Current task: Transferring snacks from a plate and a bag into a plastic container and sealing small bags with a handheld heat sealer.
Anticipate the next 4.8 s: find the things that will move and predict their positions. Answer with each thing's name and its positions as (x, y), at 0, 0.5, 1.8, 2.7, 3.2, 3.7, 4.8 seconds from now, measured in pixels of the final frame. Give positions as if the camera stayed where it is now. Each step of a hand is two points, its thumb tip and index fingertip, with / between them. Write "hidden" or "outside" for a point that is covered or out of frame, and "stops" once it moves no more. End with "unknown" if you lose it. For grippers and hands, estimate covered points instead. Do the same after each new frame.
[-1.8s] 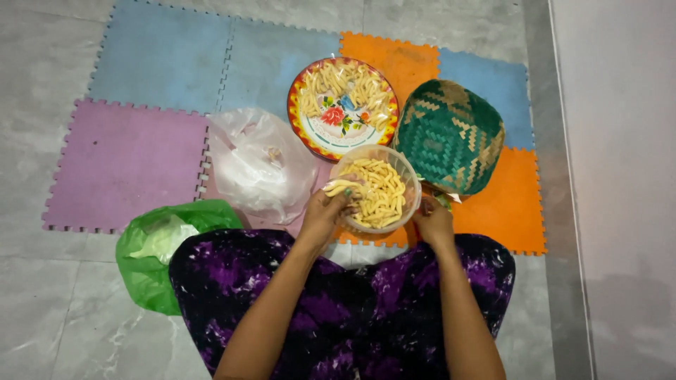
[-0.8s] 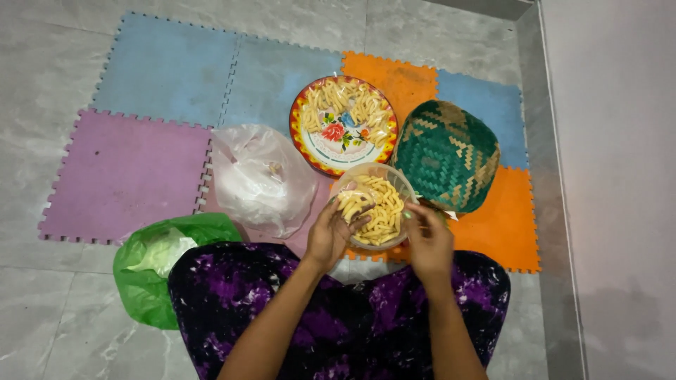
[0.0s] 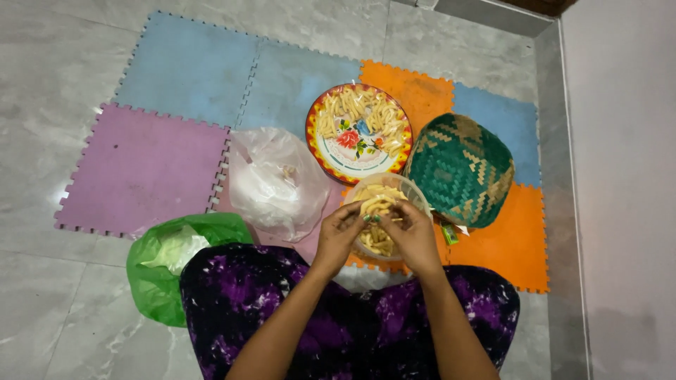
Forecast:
small clear bag filled with snack sticks: (376, 204) (351, 171) (307, 129) (316, 147) (353, 148) stops
left hand: (366, 221)/(365, 202) (346, 182)/(342, 174) (286, 129)/(289, 133) (295, 125)/(295, 127) (285, 158)/(286, 155) (291, 164)/(285, 146) (313, 197)/(311, 191)
right hand: (380, 218)/(385, 204) (379, 201)/(382, 180) (370, 265)/(368, 251) (376, 241)/(371, 236) (405, 220)/(398, 214) (399, 238)/(392, 234) (403, 230)/(399, 229)

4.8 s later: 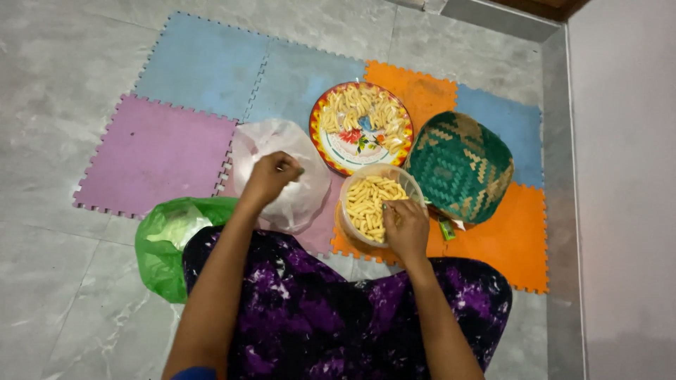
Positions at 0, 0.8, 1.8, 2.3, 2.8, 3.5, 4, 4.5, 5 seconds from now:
left hand: (298, 173)/(297, 168) (355, 206)/(353, 204) (368, 215)/(367, 212) (370, 215)/(369, 211) (370, 219)/(371, 216) (363, 207)/(368, 187) (373, 218)/(371, 188) (372, 224)/(368, 178) (369, 217)/(368, 179)
right hand: (387, 205)/(384, 205) (385, 203)/(384, 190) (388, 217)/(392, 203) (388, 217)/(392, 212) (383, 224)/(385, 221) (390, 217)/(373, 209) (397, 225)/(384, 203) (408, 220)/(366, 209) (393, 221)/(375, 199)

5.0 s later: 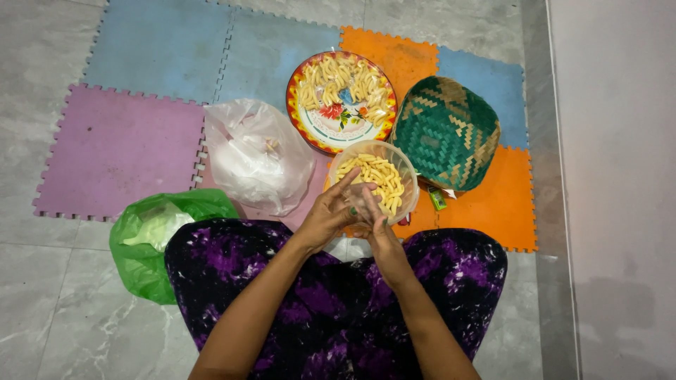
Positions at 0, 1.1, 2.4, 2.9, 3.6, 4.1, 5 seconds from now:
small clear plastic bag: (360, 198) (354, 193) (326, 171) (327, 169) (328, 170) (329, 171) (334, 172)
yellow snack stick: hidden hidden hidden hidden hidden (389, 169) (371, 180)
left hand: (359, 207)/(357, 167) (341, 188)/(337, 160) (309, 167)/(307, 145) (311, 166)/(309, 146) (310, 166)/(311, 147) (313, 167)/(313, 149) (318, 169)/(316, 149)
right hand: (383, 211)/(365, 188) (361, 225)/(368, 194) (366, 164)/(361, 164) (379, 160)/(378, 162) (385, 160)/(385, 159) (398, 177)/(394, 167) (380, 186)/(377, 176)

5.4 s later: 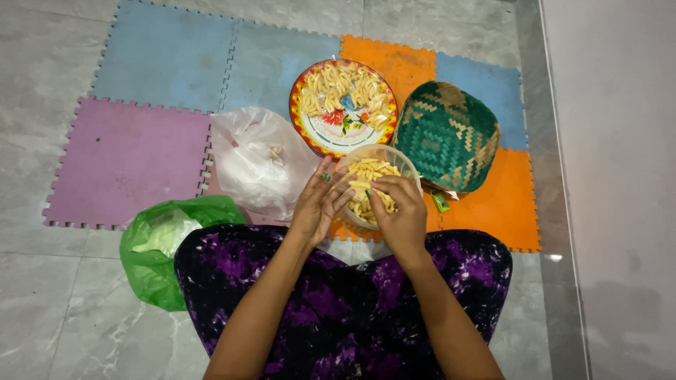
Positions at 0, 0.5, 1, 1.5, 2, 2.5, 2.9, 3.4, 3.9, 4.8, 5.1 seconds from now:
small clear plastic bag: (343, 182) (345, 184) (360, 185) (362, 188) (362, 188) (360, 189) (362, 188) (342, 173) (344, 174) (354, 180) (354, 180)
yellow snack stick: (361, 185) (348, 185) (357, 190) (355, 192) (352, 192) (350, 193) (349, 189) (330, 176) (333, 178) (342, 184) (342, 184)
left hand: (329, 178)/(327, 157) (328, 175)/(329, 157) (346, 190)/(352, 174) (343, 189)/(350, 177) (343, 187)/(351, 176) (342, 188)/(349, 177) (337, 184)/(346, 174) (317, 176)/(324, 165) (319, 176)/(327, 167) (331, 180)/(338, 173) (332, 181)/(339, 172)
right hand: (373, 190)/(371, 181) (355, 210)/(355, 186) (369, 191)/(359, 182) (364, 203)/(360, 185) (362, 204)/(358, 188) (360, 209)/(357, 190) (383, 207)/(383, 187) (408, 182)/(404, 171) (386, 172)/(385, 172) stops

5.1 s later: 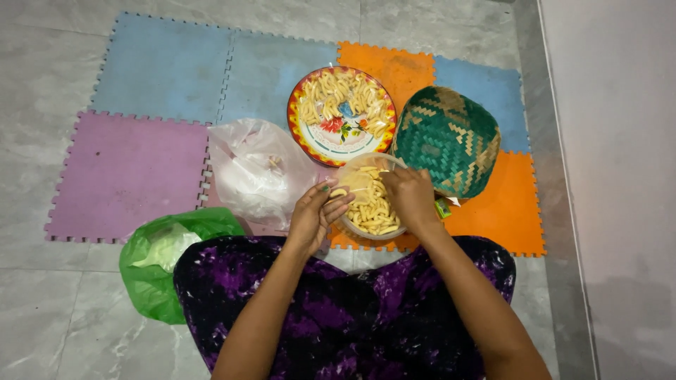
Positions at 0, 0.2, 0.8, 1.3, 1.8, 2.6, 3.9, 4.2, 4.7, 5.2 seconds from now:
small clear plastic bag: (350, 188) (348, 188) (348, 187) (355, 190) (356, 192) (358, 193) (357, 200) (357, 199) (329, 181) (327, 182)
yellow snack stick: hidden hidden (400, 180) (373, 188) (360, 194) (352, 195) (350, 199) (349, 197) (323, 179) (321, 180)
left hand: (327, 190)/(334, 181) (327, 189)/(334, 180) (325, 189)/(333, 181) (333, 192)/(340, 184) (336, 196)/(345, 186) (340, 195)/(343, 183) (338, 194)/(347, 189) (337, 193)/(345, 187) (306, 178)/(314, 172) (304, 178)/(311, 171)
right hand: (383, 180)/(381, 180) (396, 177)/(389, 170) (411, 186)/(412, 177) (388, 192)/(389, 188) (368, 204)/(370, 199) (378, 202)/(360, 194) (360, 218)/(358, 197) (369, 218)/(367, 196) (417, 189)/(410, 180) (368, 206)/(363, 198)

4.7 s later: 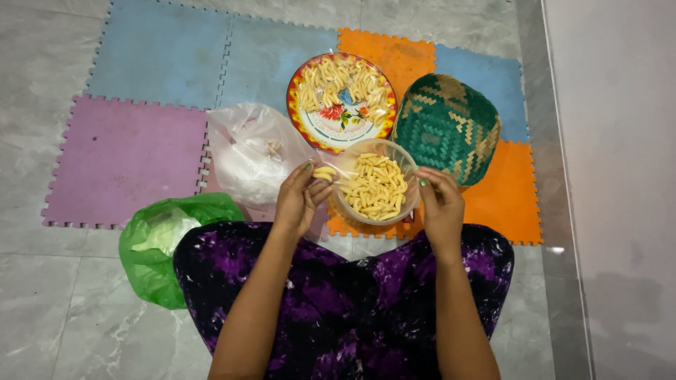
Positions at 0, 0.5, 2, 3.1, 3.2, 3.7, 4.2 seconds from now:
small clear plastic bag: (333, 172) (330, 172) (334, 174) (346, 179) (348, 180) (352, 184) (359, 184)
left hand: (310, 168)/(318, 162) (308, 168)/(314, 161) (312, 170)/(319, 164) (321, 174)/(327, 168) (324, 175)/(330, 168) (331, 179)/(337, 170) (338, 180)/(345, 173)
right hand: (422, 181)/(415, 172) (371, 198)/(366, 189) (369, 196)/(369, 194) (383, 183)/(378, 187) (380, 186)/(375, 186) stops

